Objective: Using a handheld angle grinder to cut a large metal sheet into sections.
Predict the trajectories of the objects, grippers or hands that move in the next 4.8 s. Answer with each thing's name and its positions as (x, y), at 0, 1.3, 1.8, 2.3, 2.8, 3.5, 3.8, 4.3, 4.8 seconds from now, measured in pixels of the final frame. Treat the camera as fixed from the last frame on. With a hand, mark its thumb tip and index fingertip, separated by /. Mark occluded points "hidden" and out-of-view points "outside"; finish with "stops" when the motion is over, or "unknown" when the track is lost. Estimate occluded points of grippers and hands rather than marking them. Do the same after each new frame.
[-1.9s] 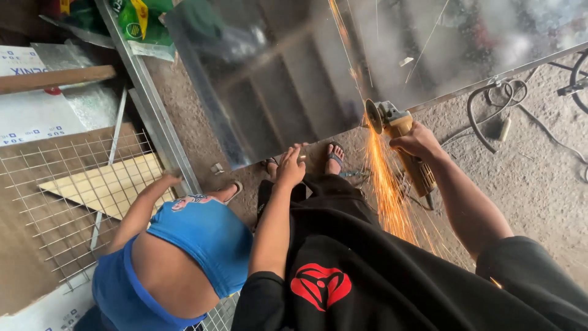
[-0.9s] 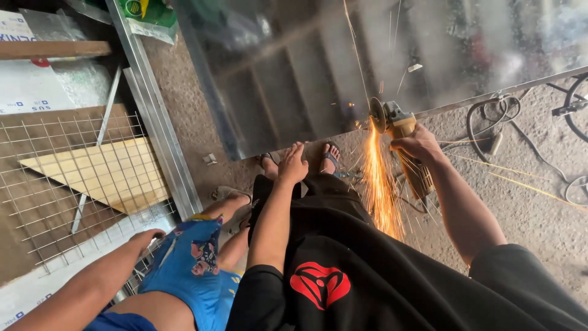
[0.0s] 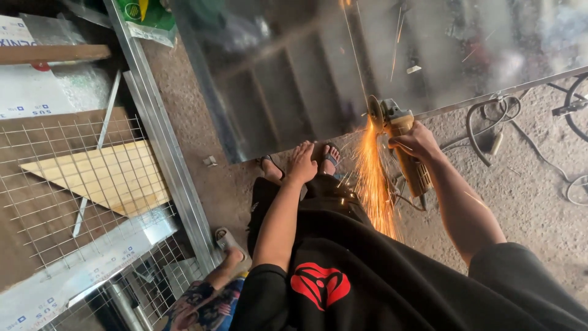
yellow corded angle grinder: (404, 143) (403, 137) (402, 135) (401, 131) (401, 129) (398, 125) (399, 122) (397, 119) (396, 117)
right hand: (384, 148)/(403, 138) (380, 141)/(397, 130) (381, 138)/(398, 126) (379, 135)/(398, 123) (383, 135)/(396, 122) (378, 128)/(399, 118) (382, 128)/(399, 116) (377, 124)/(398, 113) (377, 122)/(397, 110)

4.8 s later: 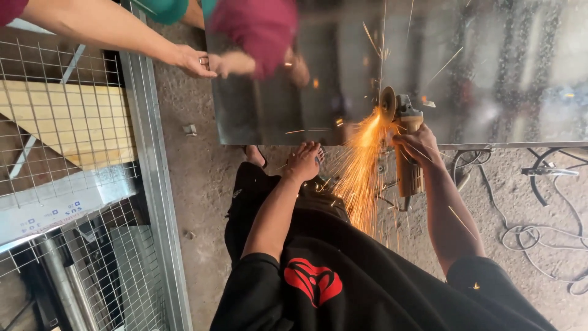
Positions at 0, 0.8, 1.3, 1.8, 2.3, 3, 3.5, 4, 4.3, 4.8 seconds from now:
yellow corded angle grinder: (407, 141) (407, 137) (407, 132) (407, 128) (407, 124) (404, 153) (401, 180) (401, 165) (400, 184) (403, 163)
left hand: (316, 163)/(319, 145) (314, 162)/(317, 144) (314, 161)/(317, 145) (314, 162)/(317, 144) (313, 163)/(318, 145) (311, 161)/(318, 145) (312, 161)/(317, 145) (311, 162)/(316, 145) (311, 161)/(316, 145) (305, 150)/(309, 134)
right hand: (388, 141)/(408, 134) (389, 137)/(407, 129) (389, 133)/(409, 126) (388, 128)/(407, 120) (389, 125)/(408, 117) (386, 154)/(403, 146) (382, 178)/(396, 173) (383, 163)/(400, 159) (378, 182)/(399, 178) (384, 165)/(404, 159)

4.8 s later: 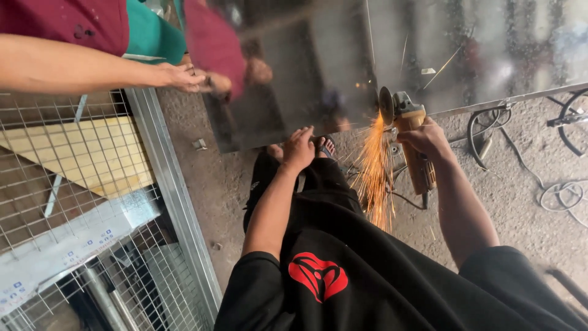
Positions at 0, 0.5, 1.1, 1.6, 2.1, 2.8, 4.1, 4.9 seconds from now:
yellow corded angle grinder: (412, 137) (411, 124) (409, 106) (410, 101) (410, 94) (409, 93) (407, 86) (406, 79)
left hand: (310, 143)/(311, 126) (234, 127)/(216, 123) (279, 124)/(258, 89) (319, 116)/(314, 72) (322, 111)/(323, 71) (327, 102)/(328, 62) stops
right hand: (392, 143)/(412, 133) (389, 124)/(414, 119) (383, 109)/(406, 107) (386, 105)/(408, 101) (388, 99)/(408, 93) (389, 95)/(408, 92) (382, 84)/(407, 81) (382, 79)/(407, 75)

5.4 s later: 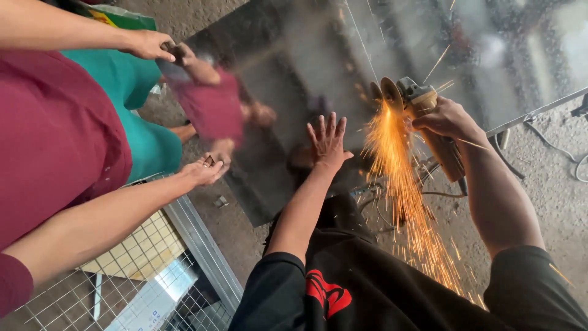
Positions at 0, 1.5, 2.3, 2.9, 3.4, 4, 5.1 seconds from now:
yellow corded angle grinder: (431, 122) (424, 108) (421, 101) (420, 92) (418, 88) (417, 84) (413, 74)
right hand: (408, 127)/(426, 113) (401, 114)/(422, 101) (397, 110)/(418, 94) (393, 102)/(416, 88) (396, 96)/(416, 82) (393, 93)/(414, 80) (392, 83)/(411, 71)

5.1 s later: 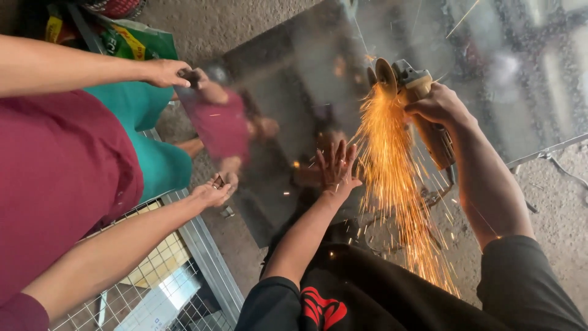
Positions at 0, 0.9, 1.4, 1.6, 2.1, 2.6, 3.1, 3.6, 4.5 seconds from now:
yellow corded angle grinder: (424, 108) (418, 93) (419, 99) (424, 117) (424, 121) (424, 116) (417, 103) (441, 166) (448, 191)
left hand: (361, 182)/(354, 143) (358, 183)/(353, 147) (359, 181)/(352, 146) (359, 181)/(352, 145) (361, 180)/(352, 144) (359, 181)/(352, 145) (359, 182)/(351, 145) (358, 181)/(351, 145) (351, 191)/(340, 156)
right hand: (401, 116)/(422, 103) (392, 102)/(412, 86) (394, 109)/(414, 94) (401, 123)/(420, 110) (398, 128)/(424, 113) (399, 123)/(422, 107) (391, 109)/(414, 94) (420, 172)/(440, 161) (436, 195)/(450, 184)

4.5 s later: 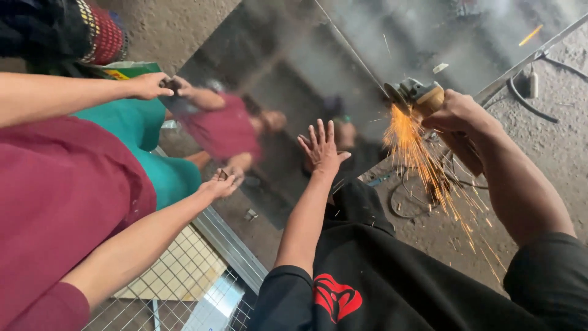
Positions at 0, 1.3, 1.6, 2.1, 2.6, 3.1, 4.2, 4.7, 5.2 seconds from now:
yellow corded angle grinder: (440, 119) (485, 132) outside outside outside (475, 129) (476, 152) (467, 142) (456, 124)
left hand: (350, 154)/(330, 121) (407, 193)/(403, 179) (559, 239)/(546, 202) outside (496, 134)/(482, 111) (325, 167)/(300, 147) (360, 154)/(341, 125) stops
right hand: (428, 125)/(441, 112) (458, 149)/(481, 129) outside unknown

